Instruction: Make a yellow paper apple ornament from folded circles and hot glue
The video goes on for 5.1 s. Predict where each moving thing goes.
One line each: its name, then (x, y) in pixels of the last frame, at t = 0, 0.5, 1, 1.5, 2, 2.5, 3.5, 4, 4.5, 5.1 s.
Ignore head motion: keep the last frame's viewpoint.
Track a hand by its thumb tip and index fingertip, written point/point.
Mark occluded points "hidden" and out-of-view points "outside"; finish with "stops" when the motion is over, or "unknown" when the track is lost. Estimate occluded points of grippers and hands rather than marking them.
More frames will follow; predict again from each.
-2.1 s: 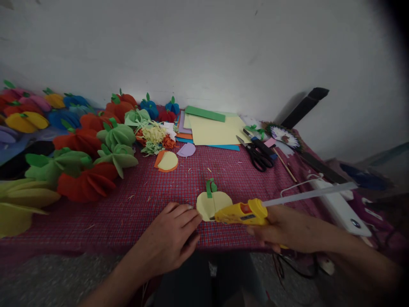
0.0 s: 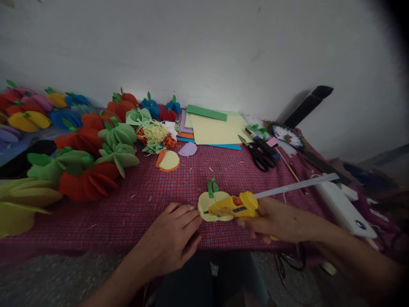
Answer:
yellow hot glue gun: (238, 206) (238, 207) (232, 199) (233, 199) (233, 198) (236, 191) (238, 188) (240, 188) (246, 188) (238, 188)
right hand: (241, 223)/(250, 233) (240, 225)/(251, 234) (234, 217)/(244, 226) (233, 215)/(243, 224) (234, 215)/(243, 224) (234, 205)/(242, 214) (236, 201)/(243, 212) (237, 202)/(246, 212) (244, 201)/(248, 208) (237, 201)/(243, 212)

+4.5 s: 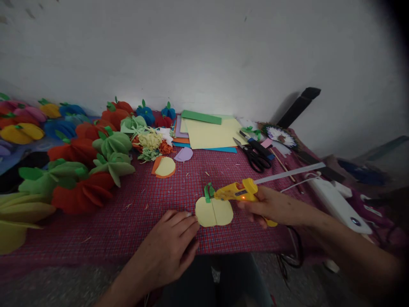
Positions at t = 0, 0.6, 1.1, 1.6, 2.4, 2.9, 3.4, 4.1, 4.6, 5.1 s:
yellow hot glue gun: (241, 192) (233, 191) (227, 198) (233, 210) (248, 215) (303, 241) (260, 186) (253, 185) stops
yellow paper apple with green leaves: (213, 211) (213, 211) (213, 211) (213, 211) (213, 211) (213, 211) (213, 211) (222, 218) (224, 218) (219, 217)
left hand: (196, 241)/(206, 227) (195, 241)/(205, 226) (196, 242)/(205, 227) (196, 243)/(205, 227) (196, 242)/(205, 227) (196, 245)/(206, 229) (193, 244)/(204, 233) (229, 203)/(232, 206) (223, 202)/(228, 204) (213, 202)/(211, 203)
right hand: (239, 205)/(244, 212) (233, 205)/(240, 215) (226, 213)/(235, 222) (234, 228)/(243, 236) (252, 236)/(260, 242) (315, 287)/(282, 254) (269, 199)/(262, 180) (270, 201)/(262, 181) (250, 218)/(240, 211) (230, 217)/(219, 215)

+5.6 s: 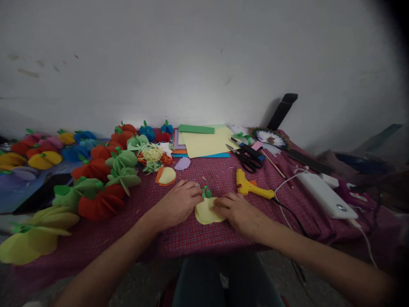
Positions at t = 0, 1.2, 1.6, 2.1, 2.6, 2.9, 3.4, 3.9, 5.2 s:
yellow paper apple with green leaves: (209, 211) (210, 210) (207, 211) (205, 212) (206, 210) (208, 207) (210, 208) (210, 208) (213, 189)
left hand: (199, 204)/(204, 203) (200, 221)/(207, 213) (199, 233)/(207, 222) (198, 233)/(208, 222) (194, 234)/(208, 223) (197, 232)/(210, 222) (201, 233)/(215, 222) (199, 231)/(210, 221) (212, 189)/(209, 190)
right hand: (221, 216)/(210, 212) (226, 218)/(212, 215) (216, 214)/(204, 211) (210, 213)/(201, 208) (219, 218)/(209, 215) (222, 227)/(211, 221) (232, 194)/(224, 189) (219, 192)/(222, 198) (224, 188)/(220, 188)

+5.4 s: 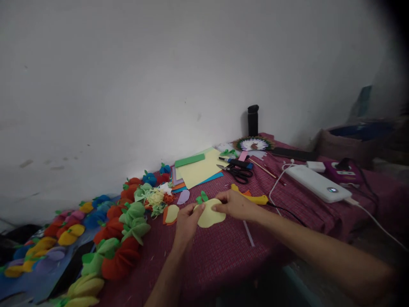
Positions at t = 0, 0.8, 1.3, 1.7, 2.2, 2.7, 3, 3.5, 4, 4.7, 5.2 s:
yellow paper apple with green leaves: (210, 212) (208, 196) (211, 196) (208, 201) (205, 200) (207, 192) (205, 195) (203, 200) (201, 200) (196, 199) (194, 199)
left hand: (206, 206)/(206, 209) (207, 204)/(208, 199) (208, 205)/(209, 199) (204, 202)/(205, 197) (190, 197)/(195, 192) (197, 203)/(193, 194) (199, 205)/(198, 201) (198, 202)/(188, 192) (196, 199)/(196, 199) (192, 199)/(192, 200) (194, 203)/(193, 200)
right hand: (214, 208)/(215, 211) (214, 192)/(214, 196) (215, 192)/(216, 196) (213, 196)/(215, 200) (211, 197)/(212, 201) (215, 193)/(213, 195) (214, 195)/(212, 197) (212, 199)/(209, 201) (214, 197)/(209, 187) (212, 204)/(206, 195) (206, 205)/(202, 201)

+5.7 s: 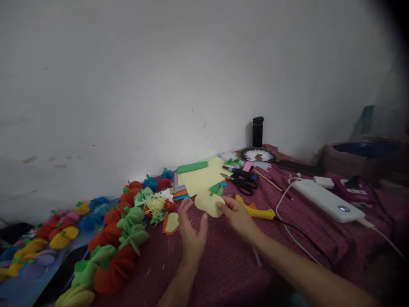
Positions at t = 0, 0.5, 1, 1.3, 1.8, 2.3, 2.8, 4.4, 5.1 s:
yellow paper apple with green leaves: (210, 202) (207, 205) (207, 205) (208, 204) (205, 207) (208, 212) (202, 208) (231, 201) (220, 204)
left hand: (205, 217)/(196, 203) (208, 213)/(206, 202) (200, 212)/(202, 201) (197, 209)/(202, 199) (208, 214)/(202, 200) (208, 215)/(205, 203) (207, 215)/(204, 205) (207, 244)/(202, 232) (198, 230)/(195, 218)
right hand: (216, 203)/(210, 203) (215, 204)/(215, 209) (215, 204)/(215, 207) (217, 205)/(217, 208) (220, 202)/(216, 208) (214, 208)/(218, 212) (210, 209)/(215, 213) (239, 204)/(242, 211) (229, 206)/(232, 211)

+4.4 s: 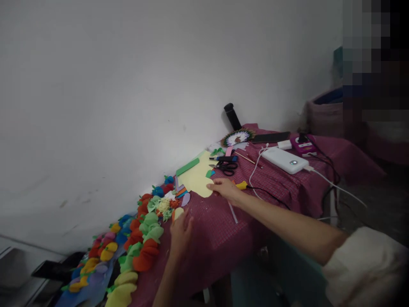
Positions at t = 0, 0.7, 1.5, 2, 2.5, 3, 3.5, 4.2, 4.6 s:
yellow paper apple with green leaves: (202, 186) (196, 191) (196, 196) (175, 204) (180, 202) (142, 206) (173, 212) (196, 211) (199, 216)
left hand: (194, 219)/(192, 213) (188, 212)/(186, 205) (189, 210)/(191, 205) (178, 209)/(180, 205) (182, 206)/(185, 203) (152, 209)/(155, 206) (178, 217)/(179, 211) (184, 217)/(181, 210) (186, 224)/(187, 222)
right hand: (207, 186)/(212, 190) (201, 189)/(206, 192) (202, 194)/(207, 197) (208, 201)/(209, 199) (194, 225)/(187, 212) (183, 245)/(186, 248) (182, 210)/(182, 208) (200, 209)/(202, 211) (204, 215)/(203, 215)

